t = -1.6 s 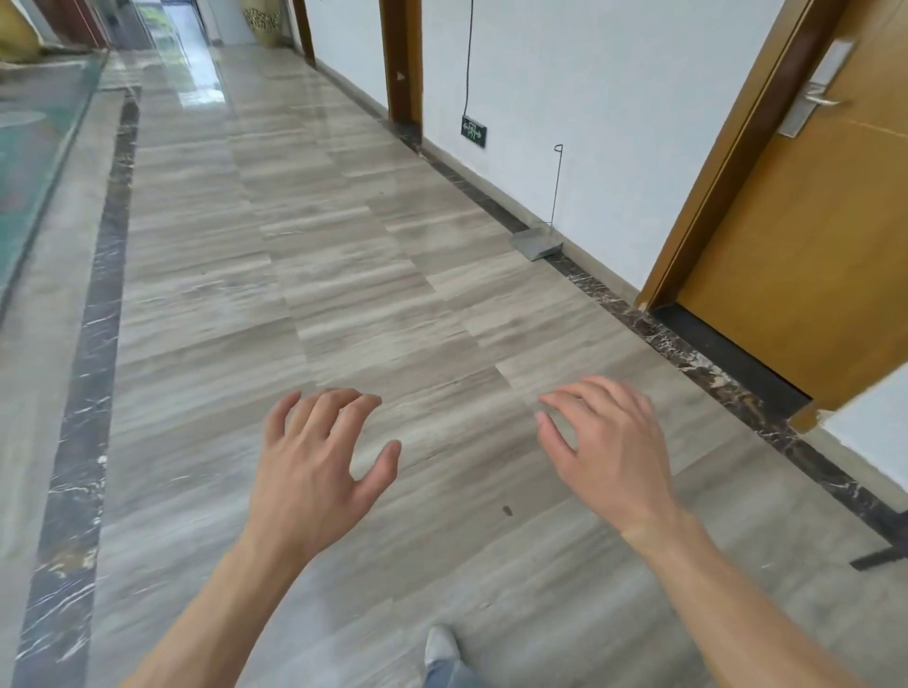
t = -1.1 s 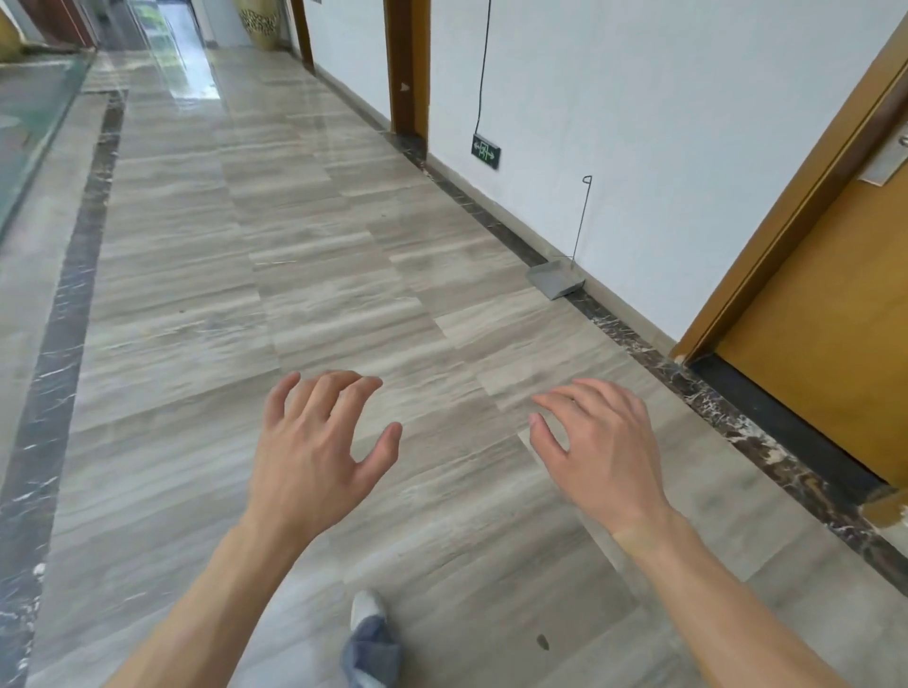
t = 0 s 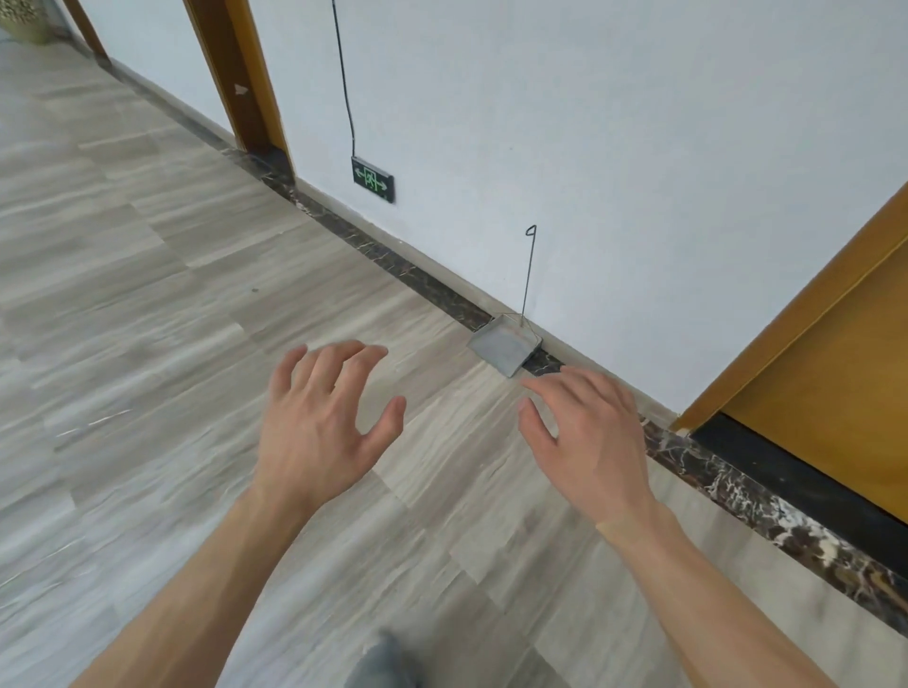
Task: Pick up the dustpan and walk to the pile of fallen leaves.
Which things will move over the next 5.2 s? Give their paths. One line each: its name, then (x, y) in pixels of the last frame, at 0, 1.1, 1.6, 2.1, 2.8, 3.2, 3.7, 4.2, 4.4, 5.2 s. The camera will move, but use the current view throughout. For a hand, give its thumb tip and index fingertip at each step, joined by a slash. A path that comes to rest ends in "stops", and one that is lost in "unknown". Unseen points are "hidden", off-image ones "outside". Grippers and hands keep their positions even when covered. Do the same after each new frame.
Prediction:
long-handled metal dustpan: (505, 343) (505, 343) (505, 343) (505, 337) (512, 321) (562, 330) (581, 462) outside outside hidden
left hand: (394, 396)/(374, 356) (502, 146)/(500, 137) (524, 180)/(525, 179) (536, 231)/(538, 234) (566, 218)/(571, 220) (654, 201)/(646, 204) (778, 287)/(773, 272) outside outside unknown
right hand: (534, 399)/(531, 384) (542, 155)/(545, 158) (546, 188)/(549, 191) (532, 246)/(530, 243) (560, 237)/(553, 233) (627, 219)/(613, 219) (685, 342)/(666, 340) (819, 658)/(779, 637) outside unknown

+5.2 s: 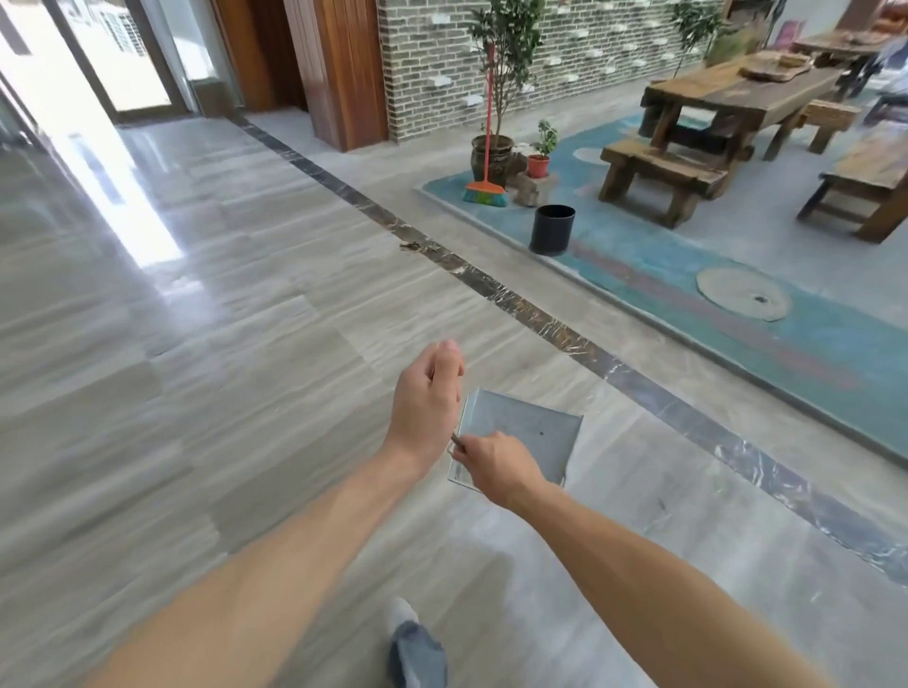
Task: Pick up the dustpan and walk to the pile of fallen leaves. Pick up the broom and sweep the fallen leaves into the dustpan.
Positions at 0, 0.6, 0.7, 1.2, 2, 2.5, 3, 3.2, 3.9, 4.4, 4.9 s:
long-handled metal dustpan: (522, 437) (459, 273) (457, 263) (432, 203) (405, 201) (408, 239) (399, 249) (399, 251) (401, 259) stops
left hand: (451, 345)/(456, 383) (414, 159)/(413, 186) (416, 146)/(415, 169) (394, 93)/(396, 111) (385, 101)/(384, 111) (396, 147)/(395, 150) (389, 161)/(389, 164) (390, 158)/(389, 164) (400, 131)/(399, 137) (449, 85)/(448, 86) (475, 71)/(472, 72)
right hand: (457, 447)/(471, 457) (415, 250)/(425, 260) (416, 234)/(424, 243) (400, 165)/(406, 172) (382, 142)/(386, 150) (394, 180)/(393, 185) (385, 180)/(385, 188) (390, 180)/(392, 189) (418, 128)/(420, 133) (468, 89)/(473, 92) (492, 78)/(497, 80)

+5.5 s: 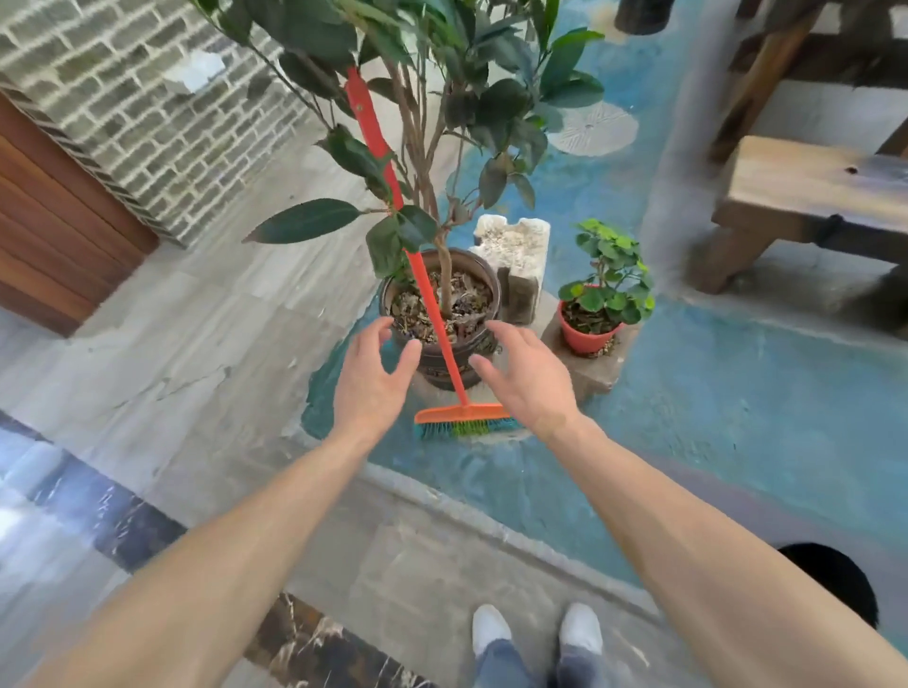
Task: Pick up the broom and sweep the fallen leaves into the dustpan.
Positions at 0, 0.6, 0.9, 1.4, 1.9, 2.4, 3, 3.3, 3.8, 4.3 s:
red-handled broom: (426, 291) (426, 291) (429, 302) (425, 363) (465, 491) outside outside outside outside outside
left hand: (417, 337)/(393, 318) (428, 276)/(405, 260) (428, 274)/(421, 267) (431, 349)/(426, 347) (509, 594)/(513, 591) outside outside outside outside outside
right hand: (472, 352)/(488, 320) (441, 320)/(453, 290) (424, 307)/(427, 284) (430, 380)/(433, 369) (494, 577)/(482, 554) outside outside outside outside outside

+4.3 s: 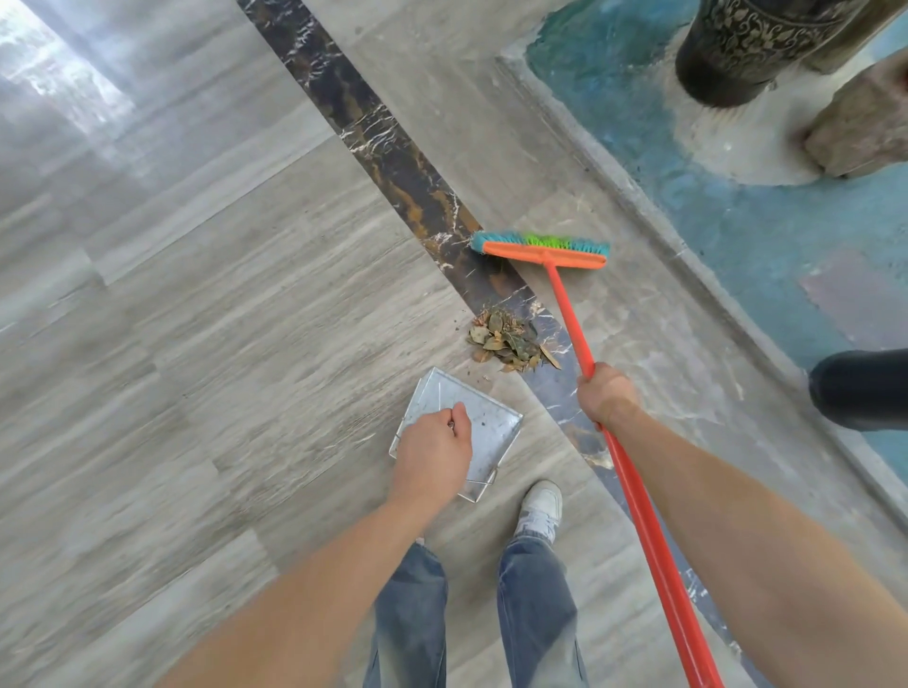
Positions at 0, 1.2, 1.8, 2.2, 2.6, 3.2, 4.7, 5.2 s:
long-handled metal dustpan: (474, 431) (468, 454) (460, 437) (438, 429) (437, 429) (441, 433) (385, 442) (343, 455)
red-handled broom: (609, 428) (575, 563) (630, 515) (683, 457) (598, 534) (520, 589) (498, 434) (412, 393)
pile of fallen leaves: (506, 340) (495, 438) (292, 496) stops
left hand: (457, 403)/(448, 450) (478, 361)/(474, 408) (473, 391)/(451, 438) (459, 419)/(433, 467) (449, 412)/(417, 450) (419, 426)/(390, 471) (284, 465)/(252, 523) (182, 473)/(149, 510)
right hand: (589, 377)/(593, 383) (597, 582)/(602, 595) (653, 542)/(636, 544) (681, 445)/(671, 459) (607, 543)/(597, 556) (546, 628)/(528, 638) (496, 437)/(500, 444) (407, 398)/(423, 408)

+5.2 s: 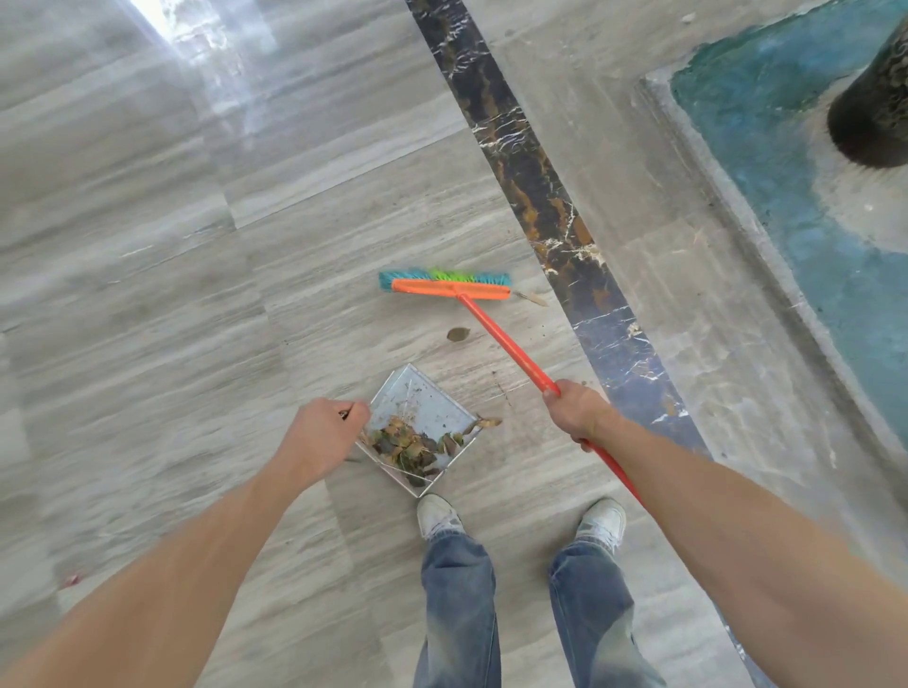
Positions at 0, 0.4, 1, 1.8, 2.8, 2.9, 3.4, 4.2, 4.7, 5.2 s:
long-handled metal dustpan: (416, 430) (403, 446) (448, 429) (452, 436) (407, 456) (406, 461) (429, 442) (426, 439) (423, 441) (432, 439)
red-handled broom: (543, 383) (539, 498) (745, 491) (641, 522) (513, 577) (544, 581) (693, 498) (597, 493) (629, 526) (721, 586)
left hand: (362, 405)/(339, 431) (366, 403)/(345, 430) (431, 405)/(414, 432) (433, 410)/(415, 436) (385, 440)/(352, 470) (384, 441)/(352, 469) (399, 411)/(383, 445) (400, 421)/(380, 449) (400, 419)/(391, 448) (400, 416)/(369, 446)
right hand: (550, 386)/(556, 399) (558, 509)/(549, 520) (734, 485)/(723, 500) (636, 512)/(619, 530) (514, 571)/(499, 597) (548, 566)/(534, 593) (683, 463)/(671, 479) (584, 452)/(582, 467) (646, 530)/(631, 536) (710, 572)/(705, 599)

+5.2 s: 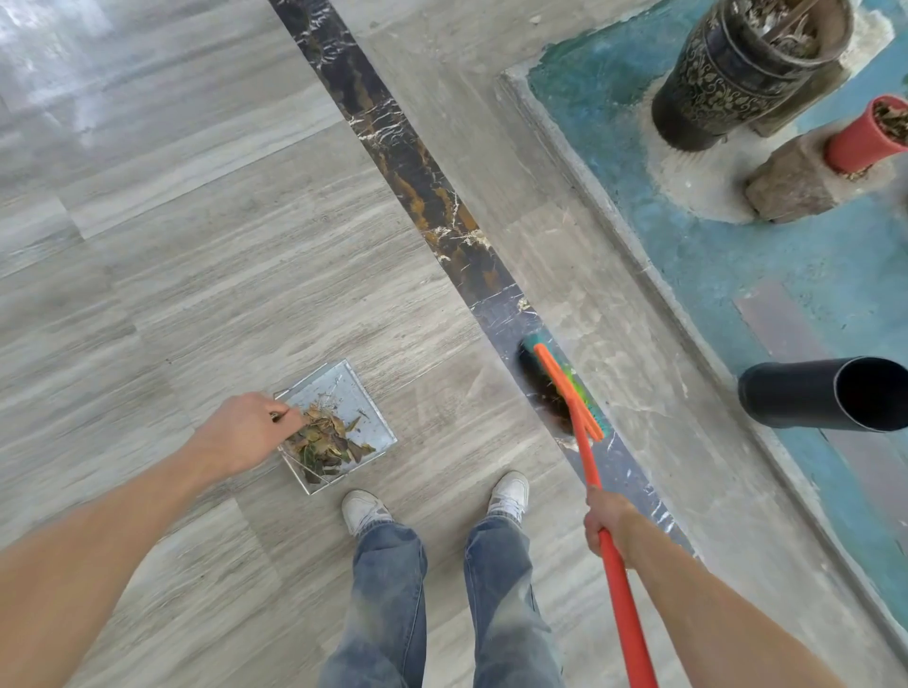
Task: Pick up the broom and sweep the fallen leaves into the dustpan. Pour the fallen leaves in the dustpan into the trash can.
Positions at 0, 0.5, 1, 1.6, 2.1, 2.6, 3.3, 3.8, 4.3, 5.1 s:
long-handled metal dustpan: (333, 427) (318, 440) (324, 433) (546, 306) (824, 140) (837, 3) outside outside outside outside
red-handled broom: (599, 504) (450, 526) (579, 491) (858, 392) outside outside outside outside outside outside
pile of fallen leaves: (325, 440) (325, 440) (325, 440) (490, 334) (693, 206) (720, 104) (814, 76) outside outside outside
left hand: (297, 410)/(267, 444) (295, 412)/(271, 440) (294, 423)/(288, 450) (487, 279)/(463, 292) (786, 72)/(762, 70) outside outside outside outside outside
right hand: (591, 495)/(588, 517) (456, 524)/(452, 550) (577, 502)/(573, 516) (821, 373)/(805, 363) outside outside outside outside outside outside

